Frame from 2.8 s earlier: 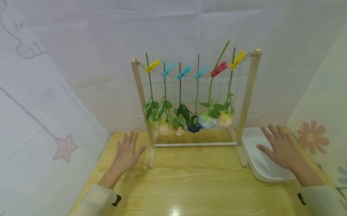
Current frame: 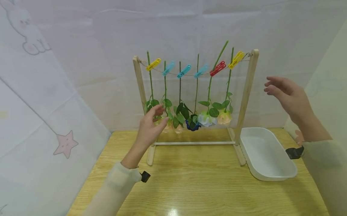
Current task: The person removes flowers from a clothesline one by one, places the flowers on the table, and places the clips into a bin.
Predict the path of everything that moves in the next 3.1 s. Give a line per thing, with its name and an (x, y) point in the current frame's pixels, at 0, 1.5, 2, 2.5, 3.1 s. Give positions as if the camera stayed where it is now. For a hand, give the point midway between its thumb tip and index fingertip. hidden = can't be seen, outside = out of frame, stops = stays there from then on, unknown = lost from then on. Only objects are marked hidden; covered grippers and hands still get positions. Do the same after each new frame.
left hand: (161, 111) (198, 99) (212, 93) (219, 86) (227, 82)
right hand: (263, 84) (254, 60) (247, 52) (239, 53) (236, 55)

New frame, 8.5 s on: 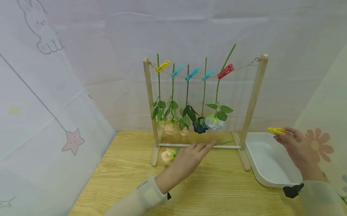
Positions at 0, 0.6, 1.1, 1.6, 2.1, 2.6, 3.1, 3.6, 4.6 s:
peach artificial rose: (194, 149) (191, 156) (185, 155) (182, 155) (181, 154) (180, 153) (181, 161) (184, 167) (184, 167)
yellow clothespin: (277, 131) (273, 134) (272, 135) (270, 138) (269, 139) (269, 139) (257, 146) stops
left hand: (202, 147) (204, 155) (199, 157) (196, 157) (194, 155) (192, 154) (191, 154) (191, 152) (203, 133)
right hand: (278, 133) (274, 136) (272, 137) (269, 139) (269, 140) (269, 140) (270, 139) (268, 133) (263, 108)

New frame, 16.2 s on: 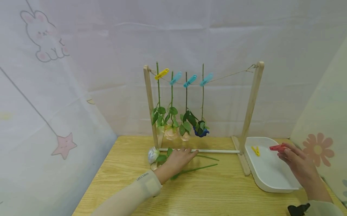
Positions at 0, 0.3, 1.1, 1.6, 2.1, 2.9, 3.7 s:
red clothespin: (278, 148) (267, 168) stops
left hand: (187, 156) (187, 156) (189, 153) (190, 148) (190, 142) (192, 127) (192, 109)
right hand: (279, 147) (283, 148) (278, 144) (274, 135) (269, 127) (258, 114) (240, 93)

